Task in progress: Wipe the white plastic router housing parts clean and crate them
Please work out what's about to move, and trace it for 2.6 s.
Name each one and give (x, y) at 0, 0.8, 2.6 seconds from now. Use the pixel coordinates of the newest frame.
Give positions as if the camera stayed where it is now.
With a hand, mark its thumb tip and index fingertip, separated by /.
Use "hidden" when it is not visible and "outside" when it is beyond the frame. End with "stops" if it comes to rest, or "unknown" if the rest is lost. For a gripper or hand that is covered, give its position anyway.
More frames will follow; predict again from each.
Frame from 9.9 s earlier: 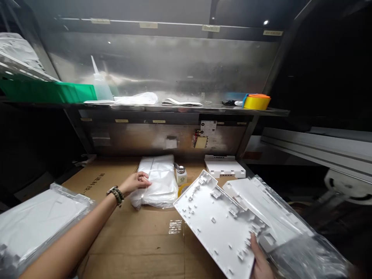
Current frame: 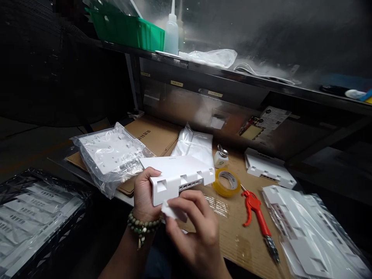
white plastic router housing: hidden (183, 177) (206, 195)
small white wiping cloth: (173, 211) (233, 209) hidden
right hand: (171, 213)/(168, 204) (239, 210)/(230, 204) unknown

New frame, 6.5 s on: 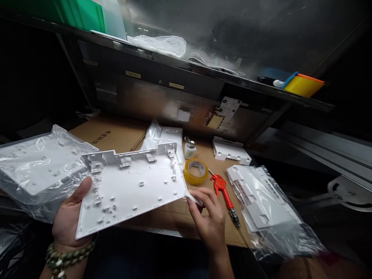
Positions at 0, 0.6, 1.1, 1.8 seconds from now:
white plastic router housing: (133, 188) (129, 206) (137, 203) (154, 194)
small white wiping cloth: (194, 198) (201, 178) (199, 174) (179, 166)
left hand: (88, 176)/(113, 163) (94, 195)/(111, 178) unknown
right hand: (194, 199)/(190, 193) (200, 181)/(197, 177) (198, 175)/(196, 172) (176, 171)/(172, 164)

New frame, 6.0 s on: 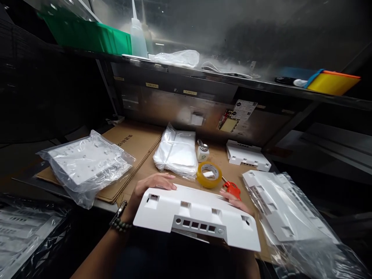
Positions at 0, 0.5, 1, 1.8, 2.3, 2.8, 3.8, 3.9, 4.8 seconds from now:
white plastic router housing: (196, 217) (196, 212) (214, 210) (225, 212) (225, 209) (225, 205) (204, 174) (203, 175) (212, 189)
left hand: (167, 206)/(172, 191) (175, 182)/(175, 176) (183, 167)/(184, 163) (177, 153)/(175, 155) (176, 150)/(177, 146) (182, 147)/(180, 145) (184, 148)/(183, 146) (184, 141)/(186, 134) (183, 166)/(205, 154)
right hand: (231, 215)/(230, 203) (227, 222)/(221, 215) (243, 222)/(233, 216) (258, 227)/(248, 219) (253, 225)/(242, 219) (251, 222)/(244, 218) (212, 192)/(208, 189) (212, 192)/(209, 188) (236, 199)/(229, 193)

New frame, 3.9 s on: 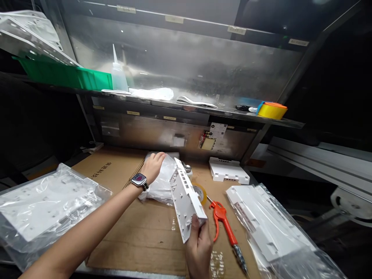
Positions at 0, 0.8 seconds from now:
white plastic router housing: (186, 200) (196, 216)
left hand: (167, 165)/(168, 157) (164, 195)/(185, 179)
right hand: (195, 219)/(194, 214) (218, 224)/(213, 217)

